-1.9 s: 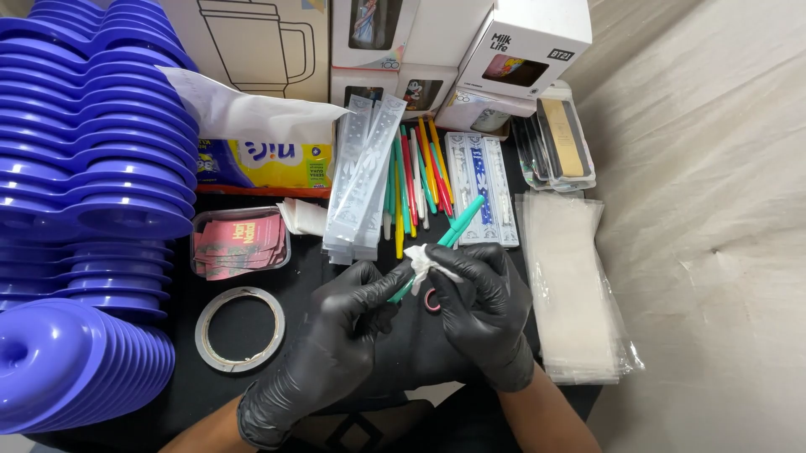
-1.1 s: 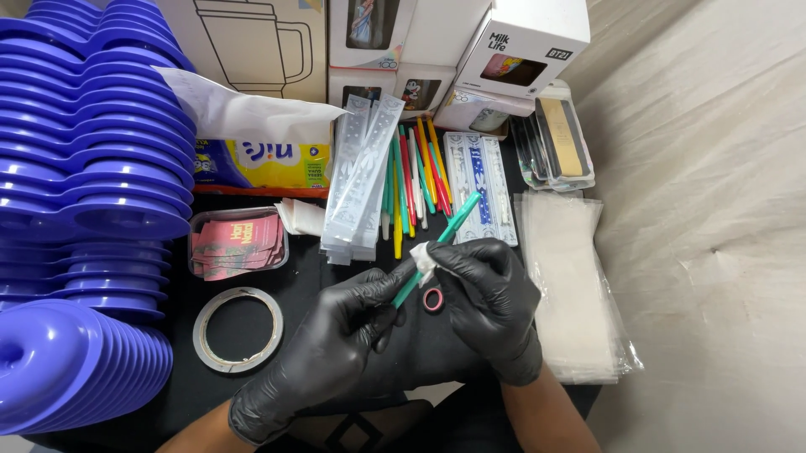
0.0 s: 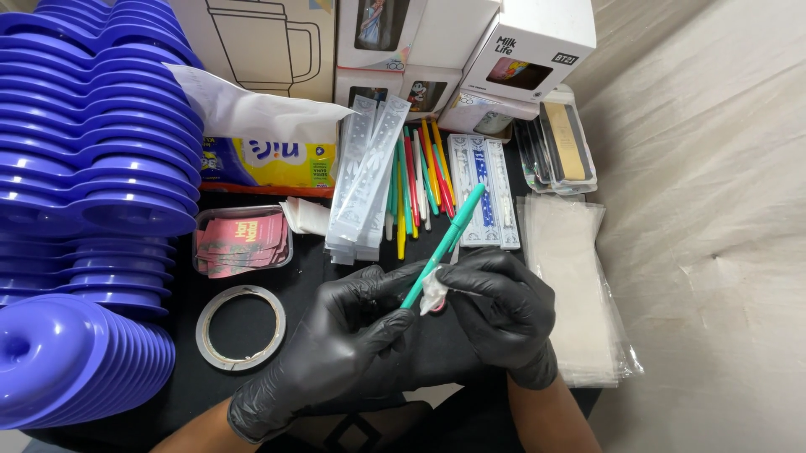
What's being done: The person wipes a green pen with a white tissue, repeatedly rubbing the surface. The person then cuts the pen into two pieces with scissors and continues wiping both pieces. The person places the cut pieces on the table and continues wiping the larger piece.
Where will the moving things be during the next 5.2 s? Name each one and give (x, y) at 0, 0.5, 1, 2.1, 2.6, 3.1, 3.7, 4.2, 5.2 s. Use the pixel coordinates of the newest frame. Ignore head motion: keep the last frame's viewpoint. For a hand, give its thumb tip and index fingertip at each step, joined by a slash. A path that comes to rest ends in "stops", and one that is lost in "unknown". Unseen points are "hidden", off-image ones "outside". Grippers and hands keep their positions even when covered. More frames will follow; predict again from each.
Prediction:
green pen: (442, 248) (444, 252) (439, 248) (461, 288) (407, 298) (402, 299) (400, 310) (404, 287) (409, 293)
crumpled white tissue: (433, 291) (419, 307) (408, 303) (500, 252) (477, 247) (427, 289) (458, 296) (469, 276) (461, 259)
left hand: (415, 313)/(427, 268) (419, 316)/(428, 286) (416, 320)/(420, 295) (415, 334)/(442, 308) (418, 306)/(429, 275) (414, 306)/(428, 284) (418, 317)/(427, 281) (407, 298)/(414, 257) (415, 303)/(426, 269)
right hand: (447, 284)/(448, 275) (430, 305)/(432, 298) (420, 305)/(415, 295) (489, 244)/(501, 237) (483, 248)/(499, 218) (438, 290)/(438, 275) (450, 284)/(454, 273) (470, 266)/(469, 252) (478, 253)/(485, 244)

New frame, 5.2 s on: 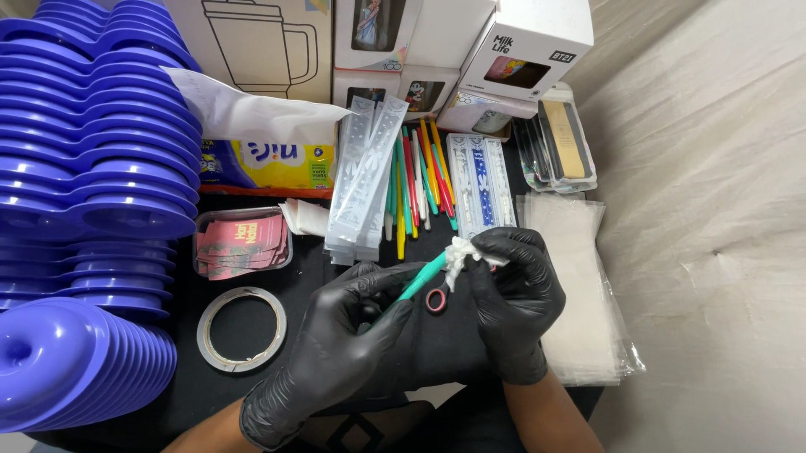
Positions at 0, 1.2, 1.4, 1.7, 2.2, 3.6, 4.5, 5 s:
green pen: (408, 292) (406, 287) (407, 284) (410, 274) (407, 270) (412, 277) (431, 230) (422, 233)
crumpled white tissue: (460, 258) (403, 300) (405, 305) (458, 298) (478, 211) (416, 265) (446, 260) (404, 266)
left hand: (414, 302)/(425, 269) (405, 302)/(411, 267) (409, 313)/(413, 254) (407, 298)/(405, 258) (400, 291)/(401, 268) (415, 300)/(405, 255) (385, 284)/(399, 257) (398, 291)/(394, 274)
right hand: (476, 251)/(484, 243) (412, 291)/(407, 280) (415, 296)/(401, 288) (475, 281)/(457, 272) (499, 248)/(485, 228) (429, 270)/(427, 244) (461, 244)/(456, 217) (429, 288)/(416, 263)

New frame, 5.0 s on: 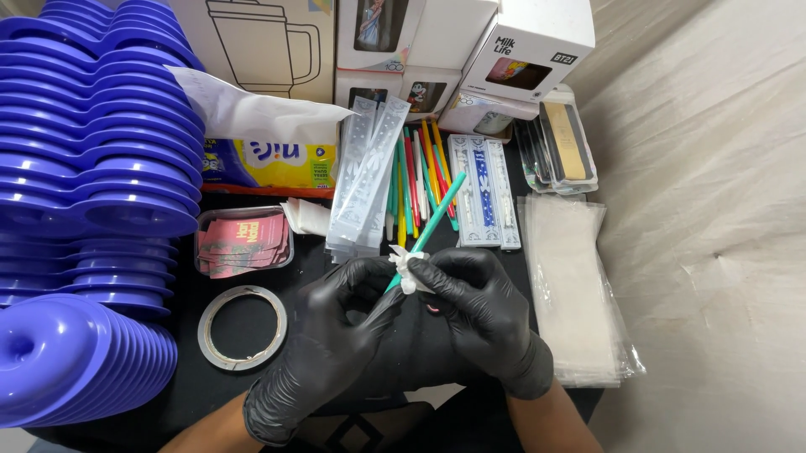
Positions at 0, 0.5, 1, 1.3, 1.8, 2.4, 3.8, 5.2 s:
green pen: (426, 234) (438, 255) (439, 262) (437, 267) (444, 243) (449, 264) (445, 246) (432, 253)
crumpled white tissue: (408, 267) (417, 269) (445, 253) (485, 236) (438, 253) (425, 285) (439, 256) (485, 227)
left hand: (402, 291)/(398, 274) (404, 300)/(408, 284) (400, 304)/(410, 291) (400, 301)/(409, 290) (401, 291)/(404, 283) (419, 306)/(416, 304) (396, 289)/(400, 306) (390, 291)/(389, 306)
right hand: (432, 289)/(419, 263) (439, 266)/(415, 258) (467, 254)/(445, 239) (478, 233)/(481, 216) (433, 269)/(428, 243) (431, 283)/(425, 285) (435, 265)/(427, 259) (485, 224)/(481, 247)

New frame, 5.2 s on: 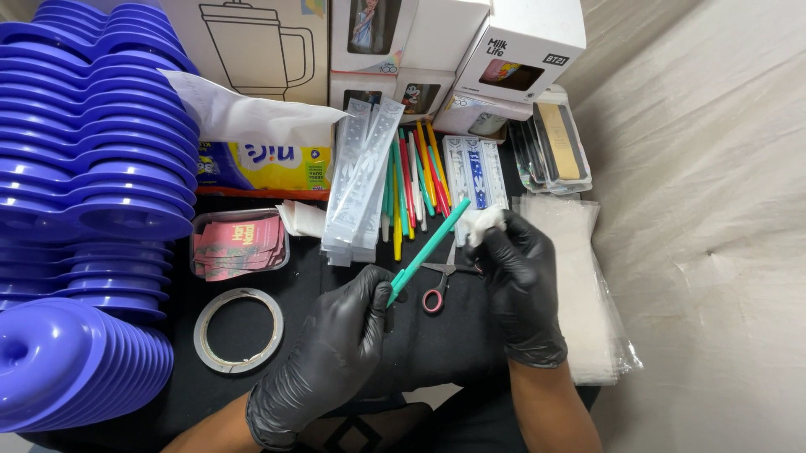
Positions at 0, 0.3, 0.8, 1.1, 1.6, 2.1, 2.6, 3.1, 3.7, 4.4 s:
green pen: (427, 252) (435, 250) (444, 264) (444, 267) (431, 265) (435, 282) (435, 247) (444, 264) (434, 266) (432, 275)
crumpled white tissue: (479, 225) (410, 276) (457, 248) (476, 237) (487, 234) (490, 272) (419, 267) (455, 254) (428, 270) (456, 244)
left hand: (385, 290)/(385, 306) (393, 298)/(394, 288) (406, 308)/(400, 309) (406, 308)/(402, 305) (390, 294)/(392, 280) (351, 300)/(387, 270) (396, 291)/(394, 284) (396, 301)/(401, 297) (412, 304)/(402, 294) (406, 308)/(396, 317)
right hand: (479, 222)/(475, 245) (409, 282)/(411, 275) (456, 247)/(455, 264) (477, 234)/(464, 248) (489, 228)/(484, 256) (491, 263)/(495, 282) (414, 280)/(417, 272) (450, 257)/(449, 252) (424, 279)/(429, 278) (456, 248)/(447, 243)

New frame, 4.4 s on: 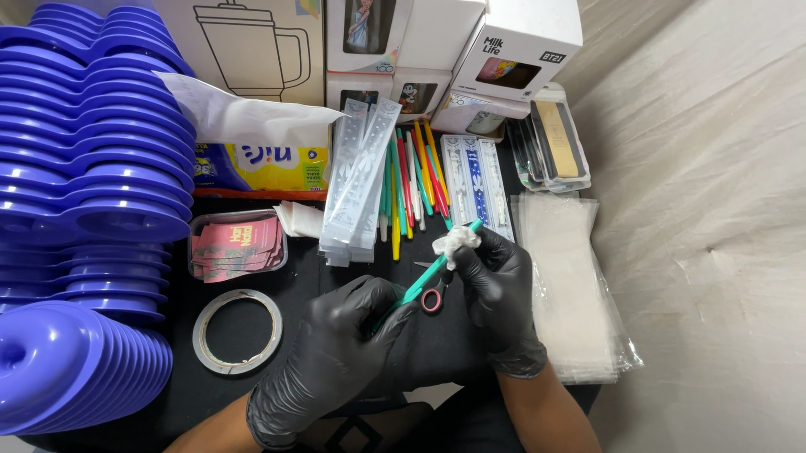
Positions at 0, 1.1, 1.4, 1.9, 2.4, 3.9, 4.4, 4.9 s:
green pen: (431, 274) (439, 258) (437, 255) (440, 261) (440, 263) stops
crumpled white tissue: (455, 243) (451, 244) (422, 275) (448, 247) (479, 228) (448, 256) (475, 236) (508, 219)
left hand: (405, 307)/(395, 316) (402, 300)/(406, 309) (409, 302)/(409, 301) (409, 305)/(409, 302) (391, 303)/(391, 319) (378, 323)/(407, 310) (390, 300)/(394, 274) (369, 317)/(394, 316)
right hand: (455, 247)/(446, 242) (452, 245)/(444, 264) (418, 282)/(414, 269) (448, 253)/(444, 237) (479, 229)/(467, 220) (442, 263)/(452, 265) (467, 239)/(465, 248) (508, 219)/(496, 226)

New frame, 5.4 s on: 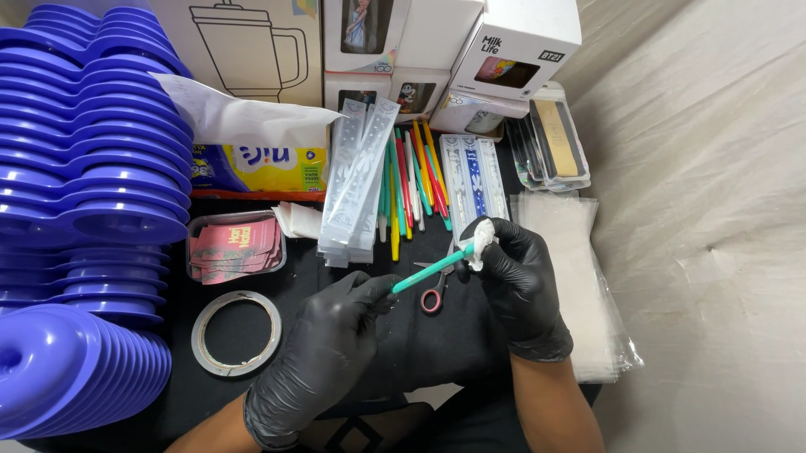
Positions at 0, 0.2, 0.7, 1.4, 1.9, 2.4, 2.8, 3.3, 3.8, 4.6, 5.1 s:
green pen: (436, 267) (431, 267) (429, 264) (418, 245) (424, 252) (437, 265) (429, 256) (419, 253) (422, 261) (415, 232) (436, 256)
crumpled white tissue: (480, 242) (475, 250) (470, 259) (410, 269) (466, 247) (397, 266) (477, 236) (417, 276) (409, 287) (458, 236) (429, 258)
left hand: (381, 301)/(399, 280) (369, 290)/(388, 266) (368, 291)/(383, 258) (387, 302)/(399, 274) (410, 310)/(409, 280) (411, 314)/(408, 308) (422, 313)/(415, 293) (415, 302)/(406, 287) (411, 309)/(404, 301) (392, 292)/(401, 280) (402, 308)/(417, 279)
right hand: (478, 239)/(472, 256) (471, 248)/(472, 269) (473, 256)/(472, 273) (413, 274)/(417, 258) (465, 251)/(478, 233) (415, 281)/(409, 268) (469, 240)/(493, 227) (418, 284)/(419, 261) (419, 291)/(404, 282) (470, 240)/(466, 226) (449, 256)/(434, 247)

